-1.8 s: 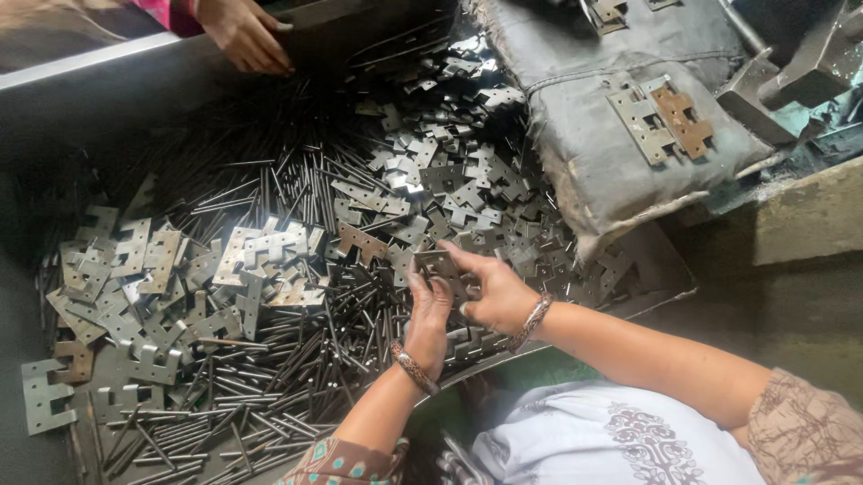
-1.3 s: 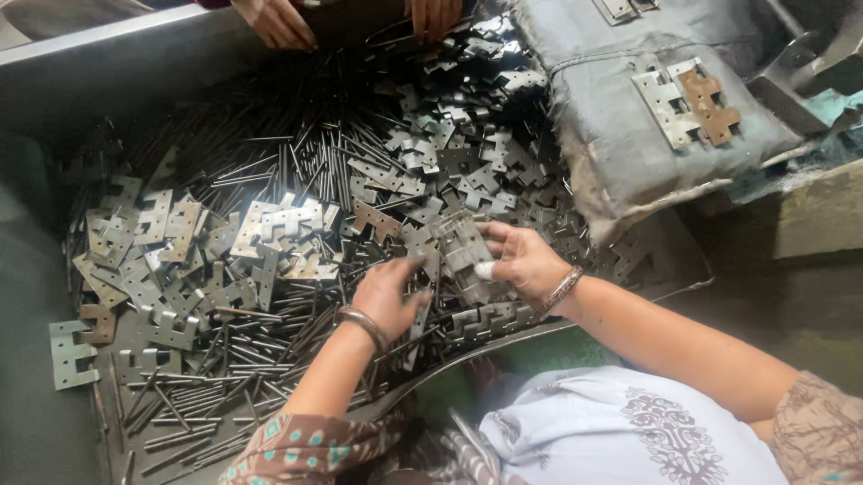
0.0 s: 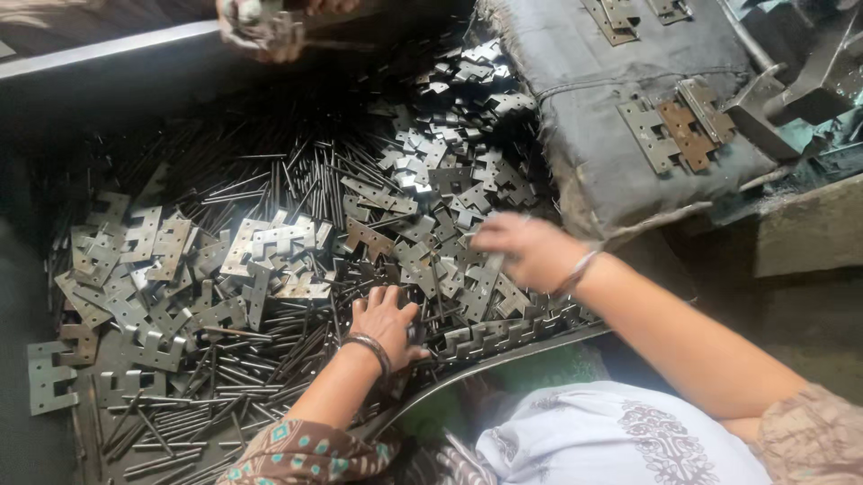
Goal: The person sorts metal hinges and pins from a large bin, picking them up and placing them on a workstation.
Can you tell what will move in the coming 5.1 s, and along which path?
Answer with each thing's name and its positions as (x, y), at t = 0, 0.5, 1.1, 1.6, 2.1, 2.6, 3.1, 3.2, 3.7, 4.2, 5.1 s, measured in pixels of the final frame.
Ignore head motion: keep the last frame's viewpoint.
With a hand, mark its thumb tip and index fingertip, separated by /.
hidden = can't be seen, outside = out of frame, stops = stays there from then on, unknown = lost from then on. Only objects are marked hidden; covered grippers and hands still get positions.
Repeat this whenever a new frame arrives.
steel hinge leaf: hidden (385, 306) (204, 336) (368, 312) (326, 309) (413, 259) (560, 161) (564, 160) (582, 154) (582, 154) hidden
steel hinge leaf: hidden hidden hidden (481, 252) (459, 252) (427, 257) (565, 162) (572, 160) (601, 149) (601, 149) hidden
steel hinge: hidden hidden hidden hidden hidden hidden hidden hidden hidden (296, 287) (330, 287)
left hand: (423, 357)/(411, 316) (386, 300)/(392, 288) (133, 291)/(153, 279) (352, 318)/(351, 315) (297, 280)/(320, 271) (401, 268)/(411, 258) (392, 270)/(396, 260) (397, 275)/(410, 254) (350, 316)/(348, 304) (310, 285)/(307, 272) (359, 283)/(364, 276)
right hand: (498, 262)/(474, 247) (494, 301)/(466, 290) (501, 288)/(470, 272) (495, 257)/(485, 243) (470, 267)/(460, 236) (456, 273)/(431, 234) (582, 178)/(580, 140) (622, 151)/(607, 109) (478, 266)/(447, 241) (461, 255)/(445, 223) (460, 257)/(450, 213)

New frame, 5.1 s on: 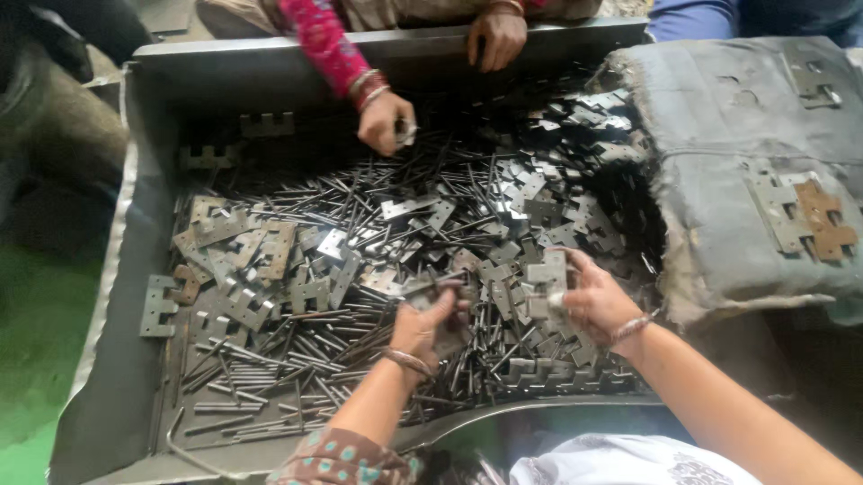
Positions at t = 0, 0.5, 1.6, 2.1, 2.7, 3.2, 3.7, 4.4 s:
steel hinge: (426, 290) (516, 285) (768, 186) (767, 214) (767, 214) (767, 214) hidden hidden
steel hinge: hidden hidden (472, 296) (465, 297) (461, 310) (458, 330) (531, 291) (789, 217)
left hand: (452, 293)/(455, 287) (501, 327)/(509, 298) (433, 307)/(442, 293) (455, 307)/(452, 291) (428, 319)/(429, 310) (447, 310)/(472, 298) (514, 321)/(506, 289) (430, 301)/(421, 281)
right hand: (558, 293)/(554, 249) (542, 316)/(529, 274) (732, 229)/(751, 185) (540, 331)/(529, 282) (579, 297)/(584, 288) (561, 293)/(567, 276) (551, 302)/(539, 267) (689, 261)/(674, 239)

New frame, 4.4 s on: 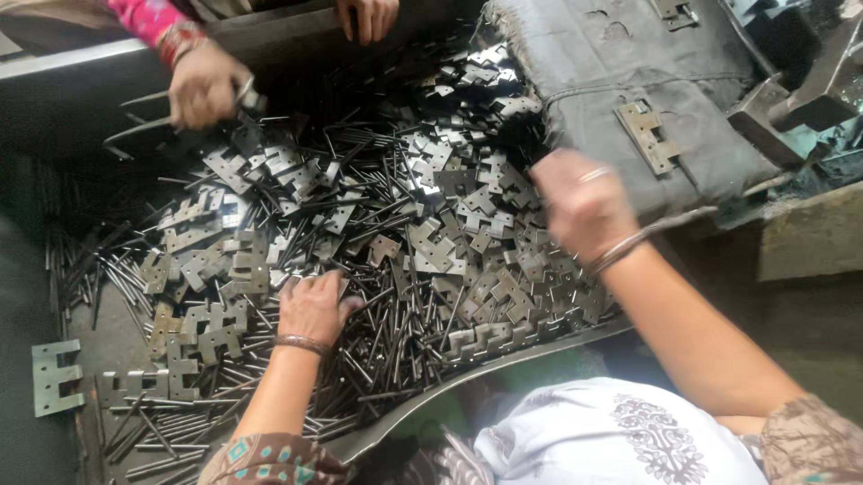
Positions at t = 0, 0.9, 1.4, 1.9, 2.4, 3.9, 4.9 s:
notched steel hinge leaf: hidden (284, 293) (394, 338) (394, 338) (394, 338) hidden hidden
steel hinge: hidden hidden (477, 259) (501, 265) (488, 281) (620, 129) (620, 129)
shiny steel hinge: hidden hidden hidden hidden hidden (357, 327) (378, 310)
left hand: (348, 299)/(335, 281) (246, 287)/(242, 279) (359, 269)/(356, 249) (348, 276)/(348, 265) (375, 312)/(366, 293) (402, 352)/(404, 341) (372, 335)/(360, 319)
right hand: (565, 200)/(548, 183) (480, 302)/(472, 290) (485, 272)/(470, 248) (496, 253)/(488, 238) (485, 273)/(477, 254) (578, 178)/(568, 164) (484, 289)/(475, 271)

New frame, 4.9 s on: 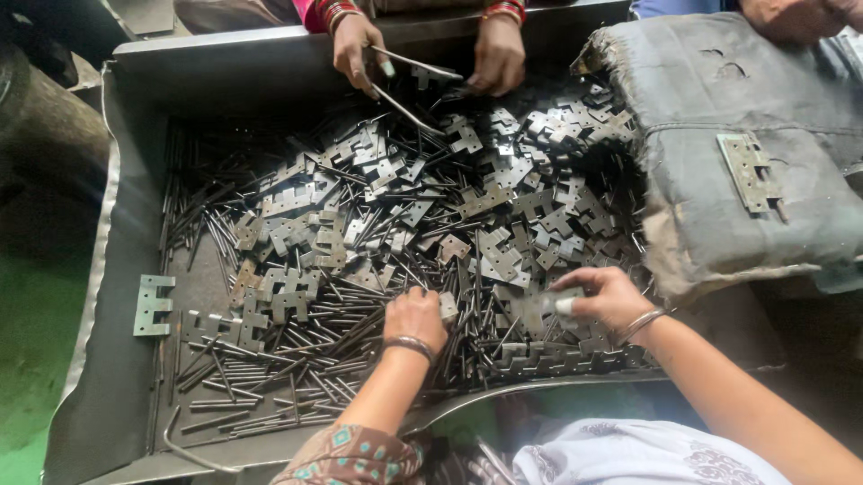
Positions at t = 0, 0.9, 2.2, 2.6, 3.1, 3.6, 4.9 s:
shiny steel hinge: (445, 306) (524, 328) hidden (772, 146) (793, 170) (793, 170) hidden
steel hinge: hidden hidden hidden hidden (345, 257) (401, 315) (512, 276)
left hand: (438, 328)/(429, 310) (448, 282)/(448, 276) (305, 306)/(271, 293) (315, 308)/(311, 304) (341, 285)/(335, 259) (404, 323)/(396, 315) (375, 277)/(353, 277)
right hand: (561, 308)/(552, 288) (552, 340)/(532, 323) (796, 150)/(818, 101) (747, 167)/(741, 149) (521, 284)/(492, 254) (526, 286)/(520, 274) (552, 274)/(532, 248)

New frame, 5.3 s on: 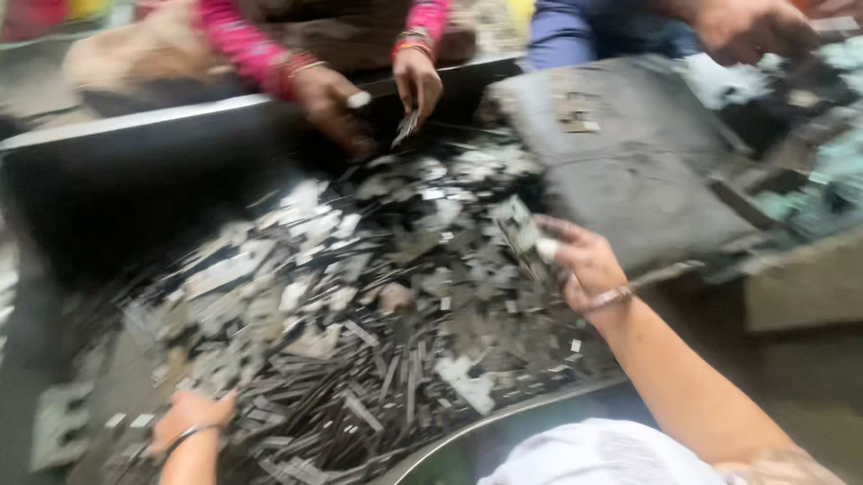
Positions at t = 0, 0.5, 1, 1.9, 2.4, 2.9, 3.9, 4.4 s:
steel hinge: (522, 236) (645, 180) (645, 180) hidden hidden hidden hidden hidden
steel hinge: hidden (337, 318) (274, 307) (407, 331) (565, 185) (647, 187) hidden hidden
steel hinge: hidden hidden hidden hidden hidden hidden (410, 357) (372, 338)
left hand: (239, 391)/(176, 402) (341, 321)/(346, 319) (315, 320)/(303, 274) (385, 303)/(418, 299) (351, 323)/(327, 321) (361, 318)/(351, 319) (392, 356)/(401, 349) (343, 307)/(357, 299)
right hand: (551, 249)/(539, 226) (576, 216)/(573, 211) (477, 375)/(464, 336) (439, 355)/(410, 316) (587, 209)/(588, 173) (521, 254)/(504, 230) (490, 322)/(486, 308) (493, 310)/(487, 304)

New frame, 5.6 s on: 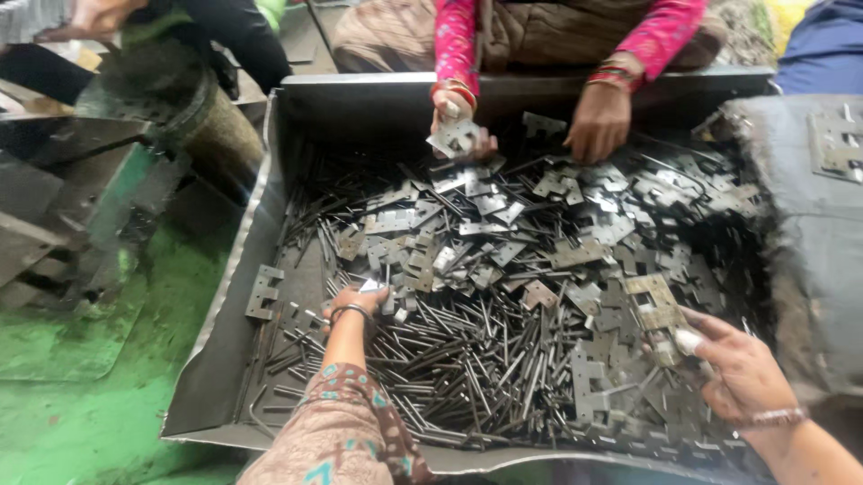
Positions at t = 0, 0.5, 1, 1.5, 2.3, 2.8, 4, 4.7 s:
steel hinge: (657, 317) (775, 266) outside stops
notched steel hinge leaf: hidden hidden hidden (541, 335) (515, 393) (518, 403) (518, 407) (525, 414)
left hand: (386, 285)/(342, 286) (503, 331)/(488, 301) (543, 359)/(567, 332) (505, 302)/(514, 297) (507, 327)/(527, 337) (512, 329)/(542, 326) (515, 330)/(537, 345) (522, 346)/(551, 354)
right hand: (688, 333)/(675, 311) (792, 301)/(794, 271) (762, 297)/(764, 274) (612, 349)/(603, 317) (601, 401)/(586, 376) (605, 414)/(586, 387) (606, 416)/(589, 390) (625, 422)/(608, 391)

